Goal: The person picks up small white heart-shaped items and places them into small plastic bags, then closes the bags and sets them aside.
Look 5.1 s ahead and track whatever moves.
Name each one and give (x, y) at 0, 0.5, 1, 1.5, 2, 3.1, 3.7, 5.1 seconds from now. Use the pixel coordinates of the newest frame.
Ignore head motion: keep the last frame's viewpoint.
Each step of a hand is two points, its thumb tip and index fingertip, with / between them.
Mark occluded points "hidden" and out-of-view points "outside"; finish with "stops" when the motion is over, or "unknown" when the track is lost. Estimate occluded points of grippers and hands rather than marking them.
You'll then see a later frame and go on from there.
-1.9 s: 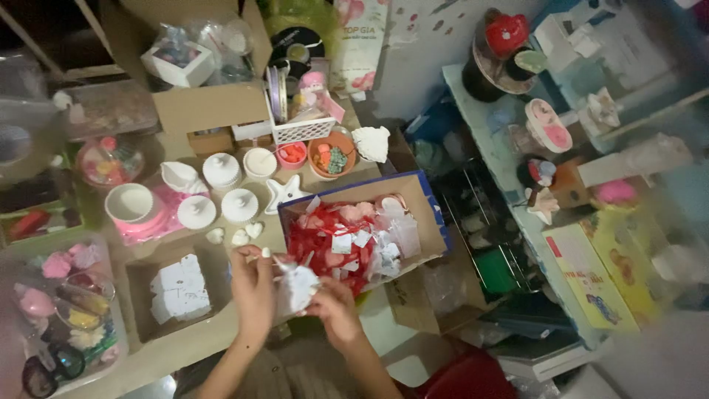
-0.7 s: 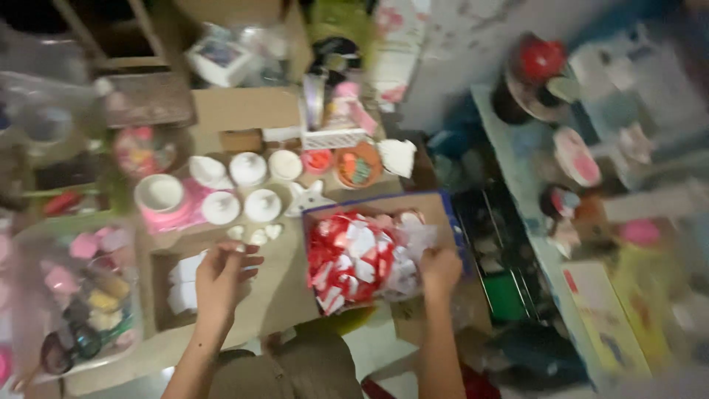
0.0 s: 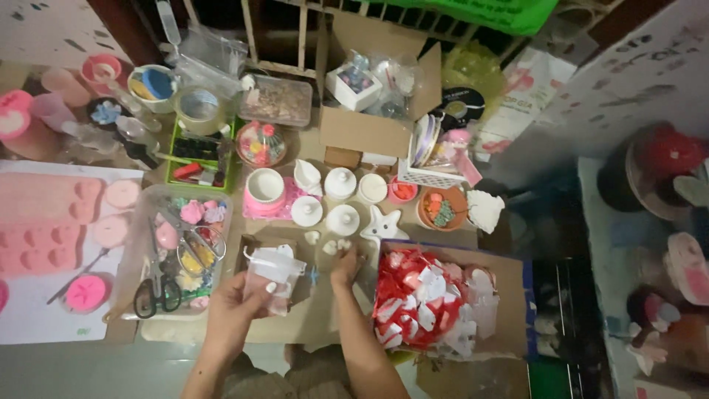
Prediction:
sheer white drawstring pouch: (274, 277) (294, 277) (312, 290) (328, 300) (346, 326) (348, 344) (348, 347) (371, 323)
small white heart: (343, 244) (341, 247) (336, 280) (339, 293) (351, 329) (352, 337) (350, 341) (401, 315)
left hand: (268, 289)/(271, 283) (288, 289)/(287, 282) (304, 297)/(299, 297) (333, 304)/(337, 280) (319, 306)/(345, 297) (349, 350)/(354, 323) (347, 338)/(353, 323) (361, 328)/(366, 322)
right hand: (343, 249)/(353, 241) (341, 254)/(346, 248) (351, 293)/(359, 276) (354, 300)/(360, 280) (369, 336)/(377, 336) (359, 334)/(370, 318) (366, 345)/(369, 339) (404, 330)/(410, 321)

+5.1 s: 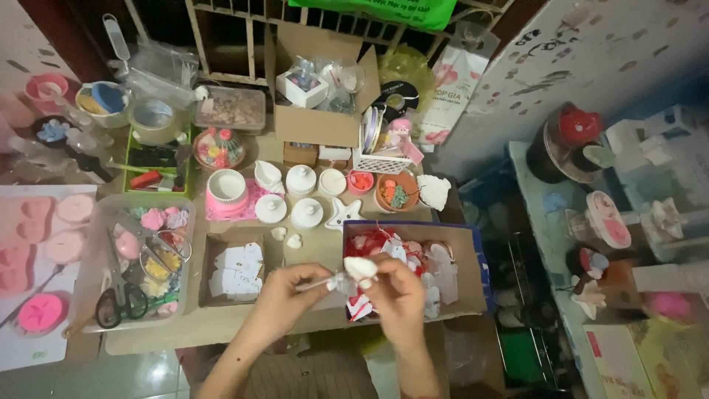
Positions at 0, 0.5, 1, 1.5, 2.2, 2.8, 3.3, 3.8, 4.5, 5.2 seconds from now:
sheer white drawstring pouch: (336, 285) (323, 273) (325, 282) (333, 284) (325, 280) (311, 273) (298, 268) (276, 264) (245, 257) (237, 254)
small white heart: (359, 267) (364, 268) (334, 269) (332, 283) (316, 288) (304, 280) (293, 270) (272, 267) (241, 262) hidden
left hand: (327, 290)/(332, 286) (321, 281)/(322, 278) (326, 279)/(331, 267) (325, 261)/(337, 260) (306, 256)/(313, 253) (285, 247)/(298, 245) (263, 246)/(275, 238) (264, 251)/(269, 238) (226, 241)/(237, 223) (228, 233)/(229, 222)
right hand: (364, 283)/(368, 274) (375, 278)/(376, 261) (344, 275)/(343, 261) (340, 276)/(336, 266) (352, 266)/(350, 250) (348, 258)/(347, 256) (361, 245)/(354, 247) (284, 240)/(283, 235) (252, 229)/(249, 222) (242, 224)/(240, 220)

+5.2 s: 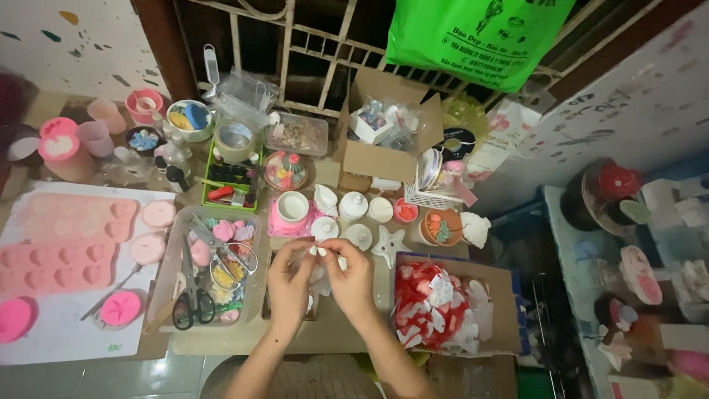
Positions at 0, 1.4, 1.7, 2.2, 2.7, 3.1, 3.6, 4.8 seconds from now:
sheer white drawstring pouch: (318, 276) (310, 270) (310, 265) (313, 269) (315, 270) (304, 283) (278, 295) (224, 312)
small white heart: hidden (308, 270) (305, 267) (308, 271) (313, 273) (302, 288) (277, 300) (224, 317)
left hand: (310, 256)/(311, 245) (304, 251)/(307, 244) (290, 247)/(294, 242) (270, 247)/(275, 247) (267, 247)/(272, 246) (316, 270)/(313, 252) (286, 261)/(291, 255) (219, 274)/(222, 269)
right hand: (325, 250)/(323, 245) (319, 258)/(322, 253) (333, 255)/(328, 245) (358, 265)/(345, 260) (367, 257)/(354, 256) (336, 239)/(326, 243) (296, 254)/(285, 244) (299, 273)/(299, 257)

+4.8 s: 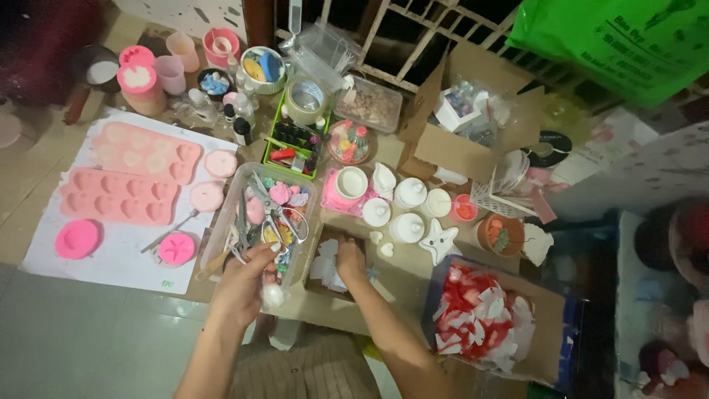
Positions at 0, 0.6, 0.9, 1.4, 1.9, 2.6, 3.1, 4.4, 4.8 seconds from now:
sheer white drawstring pouch: (273, 292) (301, 294) (326, 310) (339, 310) (346, 313) (356, 328) (364, 326) (401, 321) (403, 310)
small white heart: (273, 296) (300, 298) (324, 312) hidden hidden (354, 330) (360, 328) (397, 325) (397, 324)
white paper gift tag: (338, 257) (346, 257) (367, 281) (386, 302) (389, 306) (393, 316) (398, 312) (413, 312) hidden
left hand: (273, 253)/(275, 246) (311, 258)/(316, 251) (344, 280)/(352, 270) (362, 297)/(369, 288) (366, 294)/(373, 287) (383, 296)/(385, 295) (387, 289)/(391, 291) (408, 295)/(411, 262) (407, 295)/(418, 269)
right hand: (339, 255)/(342, 238) (359, 259)/(354, 249) (382, 285)/(381, 268) (407, 298)/(394, 287) (410, 305)/(398, 292) (404, 306)/(414, 297) (409, 307)/(418, 298) (441, 296)/(444, 295) (424, 278)/(432, 261)

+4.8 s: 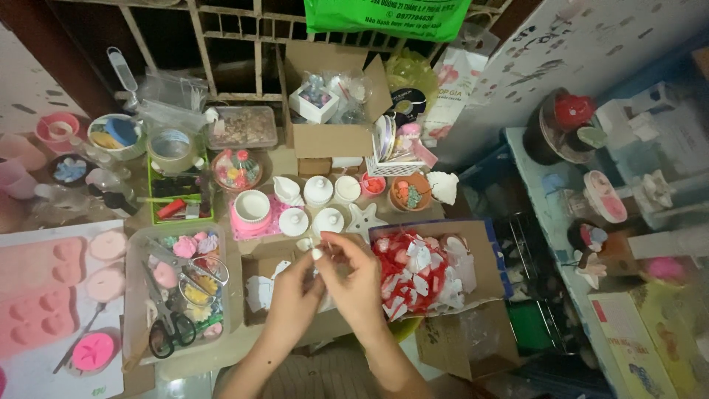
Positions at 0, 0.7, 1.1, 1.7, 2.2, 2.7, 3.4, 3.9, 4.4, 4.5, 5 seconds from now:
sheer white drawstring pouch: (320, 290) (324, 298) (323, 292) (324, 294) (322, 292) (323, 292) (320, 286) (320, 289) (322, 292) (324, 289) (344, 301)
small white heart: (322, 305) (323, 304) (322, 296) (324, 298) (322, 296) (322, 297) (320, 291) (320, 295) (331, 301) (332, 302) (341, 306)
white paper gift tag: hidden hidden hidden hidden hidden hidden (334, 263) (332, 272) (324, 300) (327, 299) (354, 286)
left hand: (323, 277)/(324, 249) (312, 269)/(329, 244) (315, 254)/(326, 250) (316, 262)/(322, 264) (316, 260)/(323, 260) (315, 259)/(319, 262) (300, 250)/(306, 253) (285, 246)/(293, 249) (286, 244)/(291, 245) (291, 244)/(296, 245) (352, 286)/(348, 277)
right hand: (322, 253)/(324, 236) (332, 257)/(331, 247) (326, 261)/(325, 254) (335, 259)/(332, 251) (330, 272)/(328, 264) (331, 277)/(325, 266) (330, 295)/(325, 288) (330, 309)/(334, 304) (331, 320)/(335, 320) (331, 320)/(335, 321) (367, 309)/(364, 302)

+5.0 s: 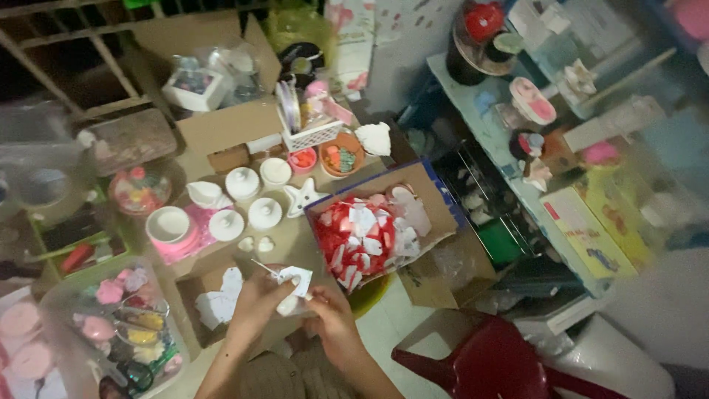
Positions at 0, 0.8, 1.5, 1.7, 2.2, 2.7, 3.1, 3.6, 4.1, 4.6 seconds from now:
sheer white drawstring pouch: (289, 298) (367, 239) hidden hidden hidden hidden hidden hidden hidden hidden
white paper gift tag: (296, 279) (359, 222) hidden hidden hidden hidden hidden hidden hidden hidden
sheer white drawstring pouch: hidden (404, 220) (308, 238) (223, 264) (198, 313) (202, 313) (220, 314) (249, 308) (258, 296) (263, 284)
small white heart: (265, 244) (265, 244) (265, 244) (265, 244) (269, 248) (221, 259) (217, 279) (245, 287) (252, 308) (258, 297)
left hand: (293, 281)/(291, 271) (362, 256)/(352, 234) (292, 248)/(302, 248) (219, 269)/(225, 267) (194, 322)/(193, 316) (197, 327)/(191, 321) (220, 317)/(220, 292) (228, 282)/(246, 280) (217, 271)/(240, 255) (212, 275)/(225, 255)
right hand: (314, 299)/(310, 292) (413, 232)/(415, 234) (307, 258)/(306, 254) (268, 279)/(266, 275) (273, 248)/(276, 236) (237, 265)/(224, 238) (234, 282)/(229, 266) (258, 273)/(256, 270) (282, 266)/(272, 252) (300, 246)/(296, 236)

